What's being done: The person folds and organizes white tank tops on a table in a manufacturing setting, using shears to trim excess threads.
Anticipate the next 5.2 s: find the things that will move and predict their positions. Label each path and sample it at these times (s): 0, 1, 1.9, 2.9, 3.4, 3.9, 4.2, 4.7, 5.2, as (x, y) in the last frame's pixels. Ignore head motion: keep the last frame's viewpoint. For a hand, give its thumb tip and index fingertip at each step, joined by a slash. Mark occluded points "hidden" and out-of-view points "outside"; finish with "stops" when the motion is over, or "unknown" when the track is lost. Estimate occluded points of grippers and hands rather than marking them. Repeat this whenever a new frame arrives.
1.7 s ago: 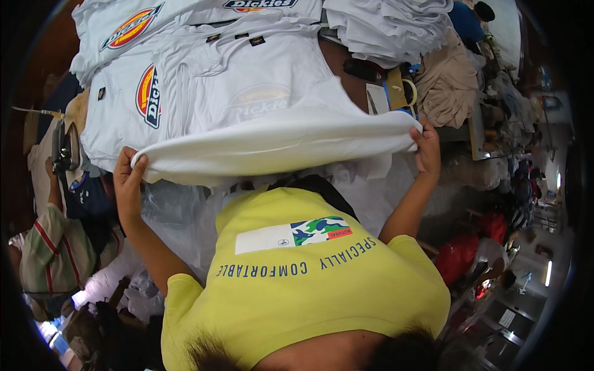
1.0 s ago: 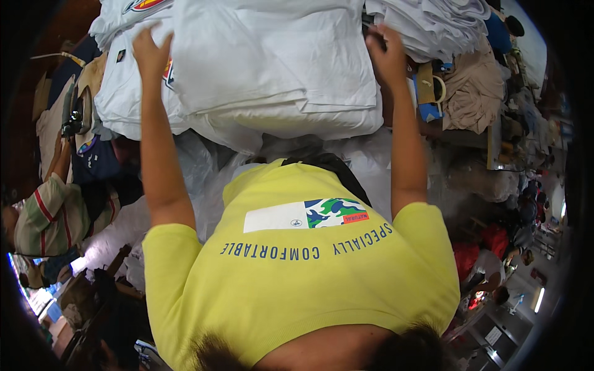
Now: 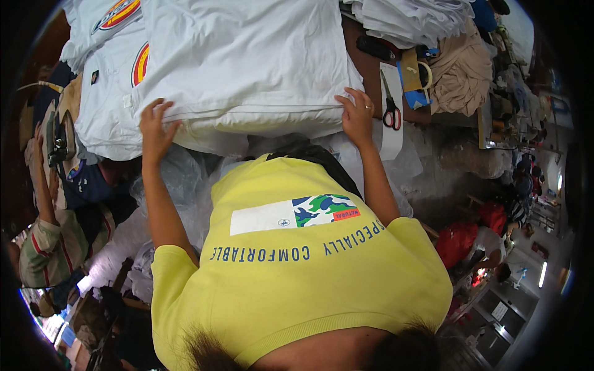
white Dickies tank top: (251, 48) (244, 42) (222, 49) (231, 28) (247, 38) (248, 37) (259, 36) (257, 37) (254, 40)
black and red-handled shears: (390, 103) (390, 103) (390, 103) hidden hidden (389, 101) (390, 103) (341, 119) (319, 115)
left hand: (174, 121)/(170, 104) (261, 115)/(255, 89) (139, 115)/(129, 107) (169, 127)/(166, 114) (293, 95)/(285, 94) (281, 104)/(274, 106) (289, 101)/(284, 101) (295, 105)/(288, 96) (295, 106)/(292, 92)
right hand: (346, 109)/(341, 98) (308, 101)/(313, 81) (315, 101)/(316, 81) (318, 62)/(322, 59) outside (388, 115)/(394, 107) (390, 116)/(398, 105) (340, 130)/(343, 112) (317, 142)/(328, 115)

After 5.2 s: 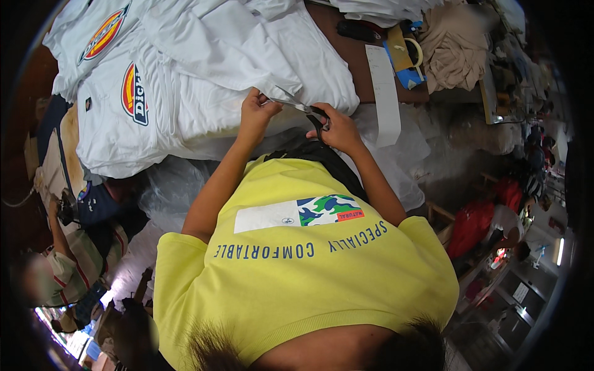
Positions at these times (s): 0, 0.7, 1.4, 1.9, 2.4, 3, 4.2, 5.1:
black and red-handled shears: (305, 109) (308, 110) (306, 110) (299, 104) (294, 101) (289, 100) (295, 93) (275, 89)
left hand: (278, 103)/(274, 89) (280, 100)/(270, 84) (277, 98)/(263, 79) (277, 100)/(261, 78) (268, 96)/(256, 77) (260, 94)/(247, 74) (251, 84)/(241, 71) (236, 75)/(233, 68)
right hand: (308, 136)/(316, 107) (309, 135)/(316, 108) (306, 134)/(314, 109) (298, 132)/(306, 104) (295, 131)/(304, 99) (289, 130)/(300, 99) (290, 115)/(303, 96) (278, 102)/(283, 88)

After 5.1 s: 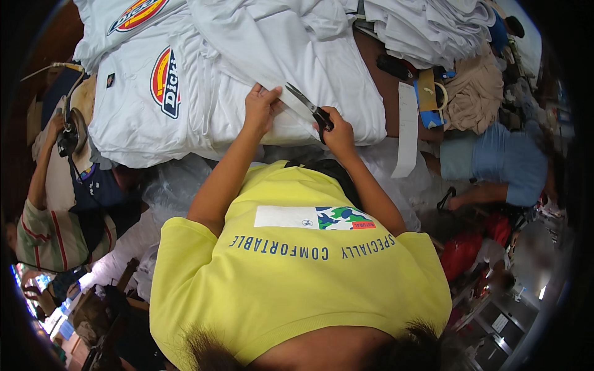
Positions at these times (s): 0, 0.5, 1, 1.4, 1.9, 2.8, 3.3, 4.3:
white Dickies tank top: (269, 46) (278, 47) (294, 46) (295, 45) (289, 40) (313, 52) (318, 66) (335, 70)
black and red-handled shears: (313, 109) (344, 126) (367, 140) (397, 120) (398, 119) stops
left hand: (280, 88)/(276, 79) (252, 60)/(249, 54) (239, 37)/(236, 31) (238, 41)/(237, 36) (276, 59)/(276, 54) (327, 96)/(311, 74) (315, 102)/(302, 75) (339, 117)/(342, 110)
right hand: (315, 122)/(322, 110) (340, 140)/(349, 125) (358, 153)/(367, 142) (389, 136)/(398, 120) (404, 120)/(407, 112) (386, 115)/(386, 106) (384, 137)/(383, 128) (418, 123)/(421, 118)

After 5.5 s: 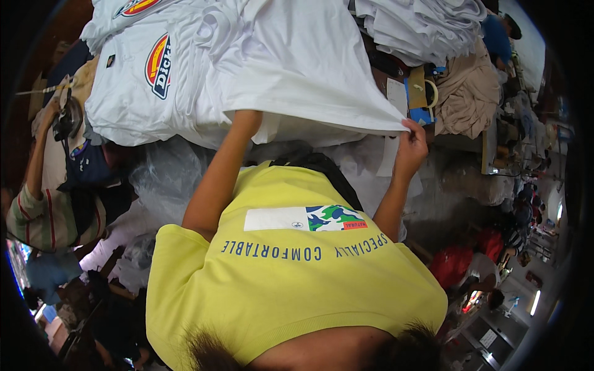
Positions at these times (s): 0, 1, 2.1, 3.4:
white Dickies tank top: (297, 65) (292, 60) (296, 113) (266, 58)
left hand: (266, 93)/(265, 83) (278, 68)/(258, 48) (220, 66)/(225, 35) (186, 129)/(195, 116)
right hand: (404, 131)/(405, 122) (313, 59)/(315, 50) (293, 131)/(285, 123) (334, 126)/(334, 117)

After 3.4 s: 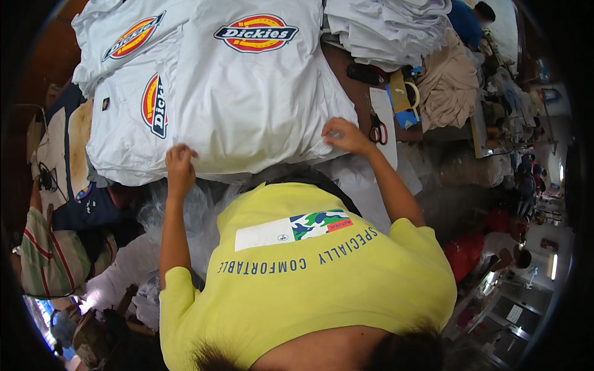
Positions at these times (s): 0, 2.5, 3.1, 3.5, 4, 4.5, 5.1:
white Dickies tank top: (252, 88) outside (248, 98) (251, 106) (255, 110) (259, 113) (256, 104)

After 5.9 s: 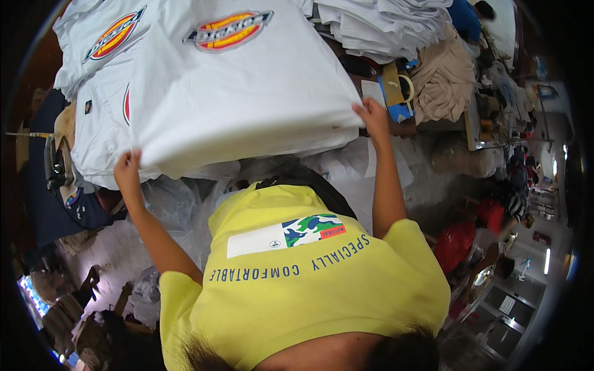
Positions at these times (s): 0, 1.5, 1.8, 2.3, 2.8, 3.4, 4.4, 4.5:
white Dickies tank top: (241, 88) (246, 114) (244, 115) (243, 119) (228, 182) (247, 119) (251, 111) (251, 111)
left hand: (140, 149)/(138, 154) (160, 174)/(154, 170) (164, 140)/(157, 129) (186, 123)/(201, 116) (140, 230)/(145, 190) (150, 84)/(161, 79) (166, 99)/(172, 99) (163, 138)/(166, 137)
right hand: (350, 109)/(355, 108) (342, 140)/(350, 134) (315, 97)/(314, 101) (283, 84)/(270, 90) (325, 147)/(310, 147) (340, 62)/(346, 46) (333, 66)/(325, 73) (348, 105)/(343, 105)

